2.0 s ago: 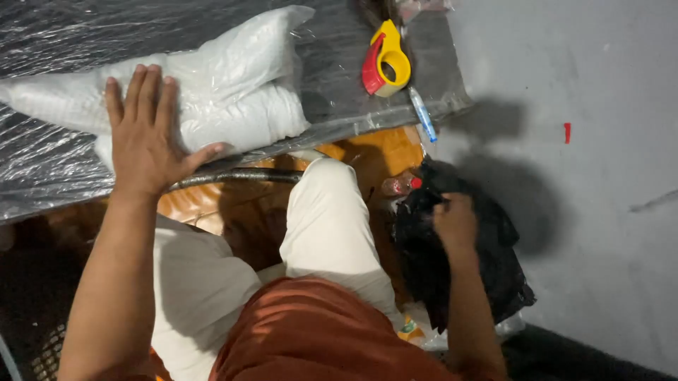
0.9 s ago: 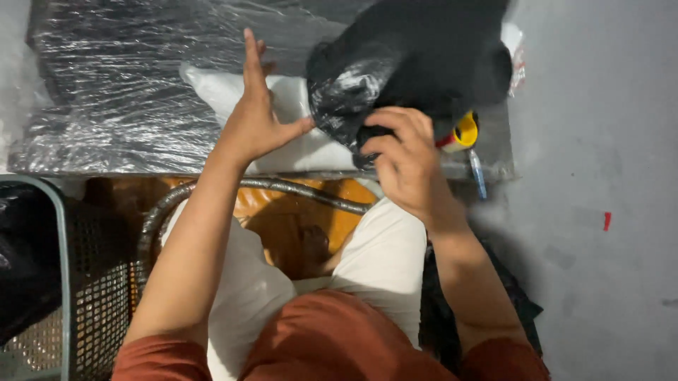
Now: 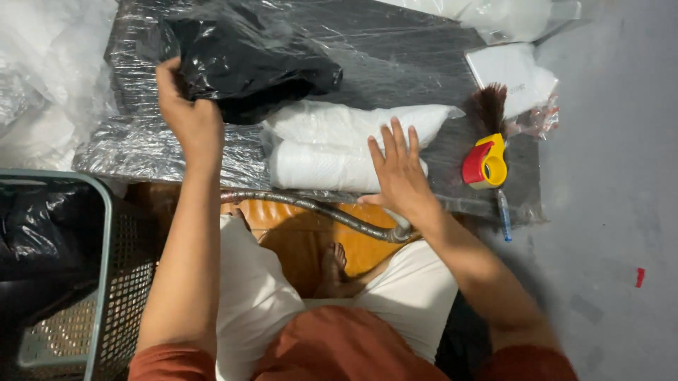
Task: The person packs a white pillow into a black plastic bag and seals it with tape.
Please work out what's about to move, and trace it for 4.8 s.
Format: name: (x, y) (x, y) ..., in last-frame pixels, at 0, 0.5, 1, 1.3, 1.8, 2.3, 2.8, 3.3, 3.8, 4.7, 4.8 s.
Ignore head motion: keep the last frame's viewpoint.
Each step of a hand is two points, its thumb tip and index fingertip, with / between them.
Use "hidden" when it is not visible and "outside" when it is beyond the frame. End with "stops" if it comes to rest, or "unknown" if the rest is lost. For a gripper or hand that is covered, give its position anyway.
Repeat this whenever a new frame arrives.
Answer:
white plastic-wrapped pillow: (347, 146) (341, 149) (362, 220) (370, 236) (372, 223) (386, 213) (365, 191) (375, 191) (367, 197) (354, 200) (349, 191)
black plastic bag: (249, 64) (275, 64) (274, 58) (347, 111) (330, 107) (396, 85) (386, 72) (397, 74) (390, 81) (368, 94) (351, 88)
left hand: (204, 77)/(193, 62) (207, 68)/(205, 71) (249, 95)/(237, 58) (309, 146)/(319, 111) (335, 168)/(321, 131) (368, 205)/(294, 117) (369, 177)/(315, 101) (373, 180)/(313, 100) (370, 196)/(321, 124) (348, 150)/(318, 131) (327, 129)/(302, 132)
right hand: (357, 205)/(371, 137) (355, 195)/(344, 130) (408, 280)/(402, 203) (413, 290)/(413, 208) (386, 257)/(412, 190) (371, 213)/(438, 167) (361, 186)/(411, 158) (481, 95)/(442, 70) (433, 116)/(426, 105) (413, 136)/(403, 141) (402, 132)/(408, 128)

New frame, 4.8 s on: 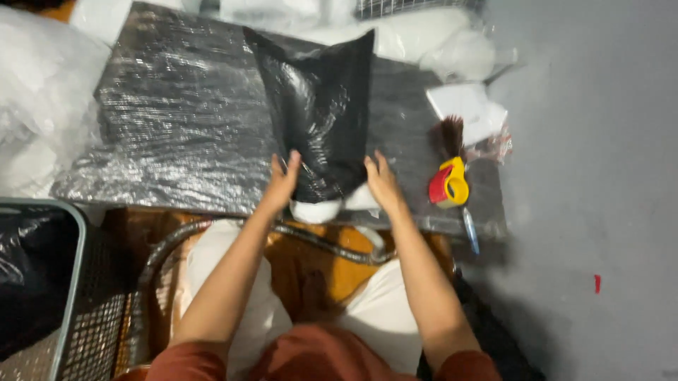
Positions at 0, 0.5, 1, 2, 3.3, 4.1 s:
white plastic-wrapped pillow: (320, 210) (328, 194) (329, 194) (334, 202) (354, 174) (343, 191)
black plastic bag: (320, 116) (305, 127) (299, 122) (310, 129) (337, 100) (335, 115)
left hand: (297, 152)/(276, 157) (314, 189)/(271, 164) (313, 187)/(309, 178) (319, 200)/(312, 189) (340, 189)/(331, 150) (332, 203)/(331, 176)
right hand: (368, 156)/(376, 153) (361, 175)/(360, 155) (343, 177)/(343, 168) (349, 196)/(362, 188) (354, 202)/(358, 199) (363, 179)/(366, 172)

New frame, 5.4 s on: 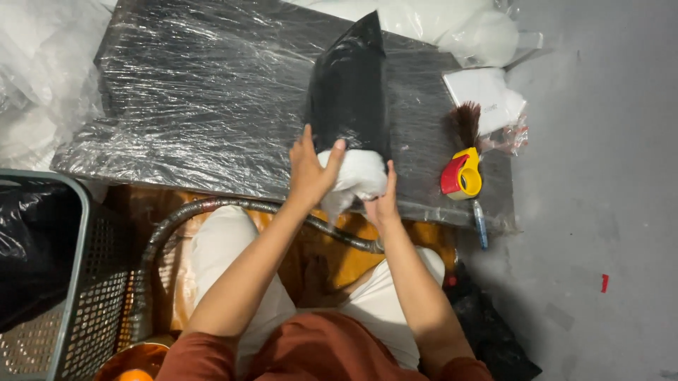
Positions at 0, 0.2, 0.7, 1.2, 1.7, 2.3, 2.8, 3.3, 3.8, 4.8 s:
white plastic-wrapped pillow: (357, 174) (358, 160) (333, 177) (326, 177) (320, 177) (325, 185) (315, 179) (313, 186) (335, 187) (350, 179)
black plastic bag: (350, 93) (333, 91) (332, 105) (330, 104) (329, 97) (328, 102) (326, 106) (326, 109) (339, 110) (349, 104)
left hand: (346, 144)/(308, 127) (358, 168)/(329, 123) (297, 155)/(291, 150) (289, 154)/(287, 154) (290, 155)/(291, 155) (308, 160)/(309, 154) (288, 174)/(285, 163) (284, 179)/(281, 169) (307, 167)/(301, 178) (340, 189)/(306, 156)
right hand: (390, 161)/(373, 154) (363, 183)/(372, 167) (362, 181)/(371, 161) (344, 175)/(350, 153) (326, 149)/(325, 147) (319, 157)/(322, 158) (316, 186)/(327, 137) (323, 193)/(332, 148) (353, 187)/(370, 154) (364, 180)/(384, 157)

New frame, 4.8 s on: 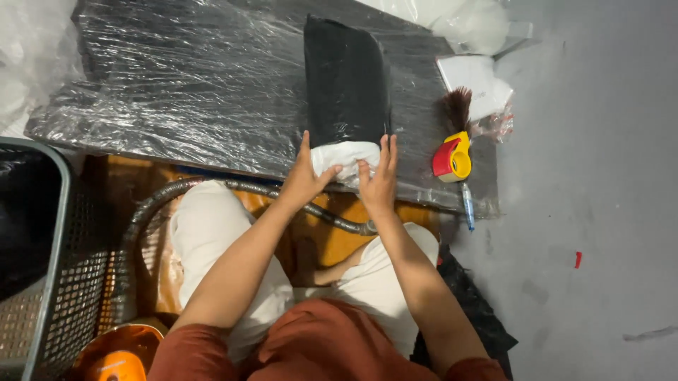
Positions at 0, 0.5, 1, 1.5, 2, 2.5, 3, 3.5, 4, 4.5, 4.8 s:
white plastic-wrapped pillow: (345, 159) (342, 162) (343, 161) (323, 165) (334, 159) (327, 155) stops
black plastic bag: (346, 83) (343, 85) (336, 86) (322, 92) (321, 86) stops
black plastic bag: hidden hidden hidden hidden hidden (476, 336) (476, 337) (514, 227) (432, 194) (396, 239) (365, 254)
left hand: (341, 165)/(305, 131) (335, 167)/(301, 135) (331, 168)/(329, 133) (311, 169)/(304, 143) (310, 167)/(300, 133) (340, 154)/(330, 127) (336, 154)/(332, 134) (401, 228)/(407, 182) (403, 235)/(405, 231) (329, 143)/(330, 136) (311, 182)/(314, 190)
right hand: (362, 158)/(383, 135) (352, 167)/(379, 138) (352, 169)/(363, 137) (337, 165)/(341, 140) (445, 216)/(448, 206) (436, 285)/(451, 297) (469, 302)/(465, 303) (491, 280)/(493, 290) (468, 245)/(471, 237) (412, 164)/(392, 174) (388, 197)/(382, 198)

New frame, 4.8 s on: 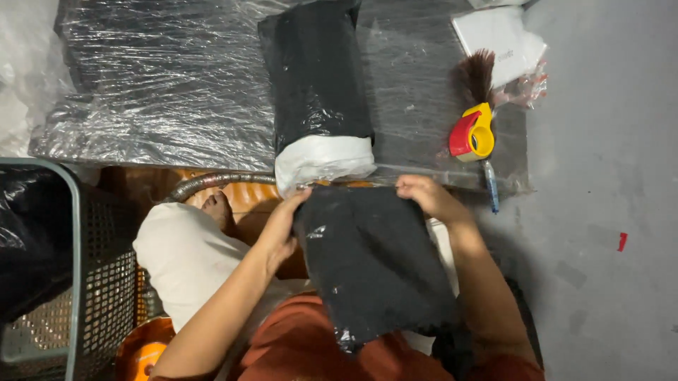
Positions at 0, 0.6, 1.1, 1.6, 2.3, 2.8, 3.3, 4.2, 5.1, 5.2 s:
white plastic-wrapped pillow: (323, 159) (323, 159) (323, 159) (323, 159) (323, 159) (323, 159) (322, 151) (326, 71) (332, 133) (333, 141)
black plastic bag: (316, 72) (316, 72) (316, 72) (316, 72) (316, 72) (316, 72) (317, 70) (293, 50) (307, 85) (306, 89)
black plastic bag: (373, 259) (344, 225) (348, 184) (345, 198) (351, 215) (340, 224) (338, 219) (345, 188) (336, 234) (335, 238)
left hand: (312, 185)/(317, 191) (279, 148)/(282, 145) (283, 114)/(283, 115) (274, 152)/(276, 158) (276, 175)/(277, 182) (273, 178)/(277, 179) (272, 167)/(272, 173) (259, 100)/(264, 106) (268, 144)/(277, 137) (269, 150)/(277, 145)
right hand: (399, 191)/(393, 192) (403, 147)/(394, 156) (385, 117)/(387, 117) (375, 139)/(366, 147) (397, 148)/(388, 147) (379, 156)/(379, 154) (380, 150)/(379, 146) (398, 119)/(396, 117) (396, 136)/(388, 133) (397, 147)/(386, 140)

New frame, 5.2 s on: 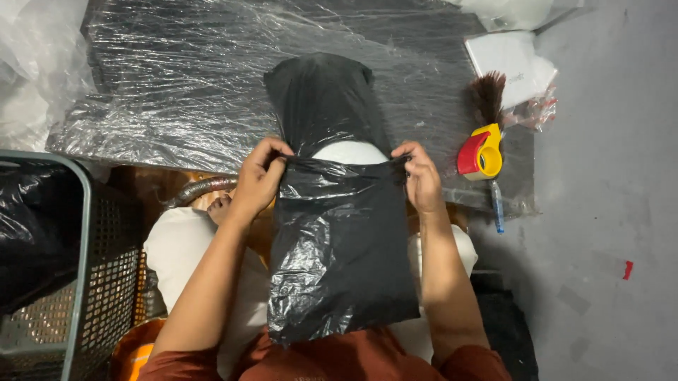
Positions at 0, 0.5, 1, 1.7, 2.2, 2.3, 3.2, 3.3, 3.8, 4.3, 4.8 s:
black plastic bag: (323, 99) (323, 106) (323, 106) (323, 106) (322, 101) (321, 101) (323, 97) (323, 97) (280, 88) (325, 158) (321, 150)
black plastic bag: (343, 249) (343, 248) (336, 243) (331, 240) (321, 230) (320, 231) (318, 221) (320, 223) (409, 110) (412, 77) (417, 74)
left hand: (282, 157)/(291, 153) (297, 166)/(286, 171) (293, 159)/(289, 155) (292, 159)/(298, 152) (296, 166)/(285, 179) (292, 169)/(283, 181) (286, 155)/(284, 170) (284, 149)/(285, 165) (294, 95)/(295, 100) (287, 93)/(287, 99) (291, 86)/(297, 93)
right hand: (408, 161)/(397, 153) (399, 162)/(397, 153) (392, 166)/(390, 166) (392, 161)/(391, 159) (376, 160)/(379, 166) (375, 165)/(377, 172) (381, 161)/(379, 157) (383, 151)/(377, 154) (392, 161)/(389, 160) (412, 181)/(409, 176) (437, 161)/(431, 156)

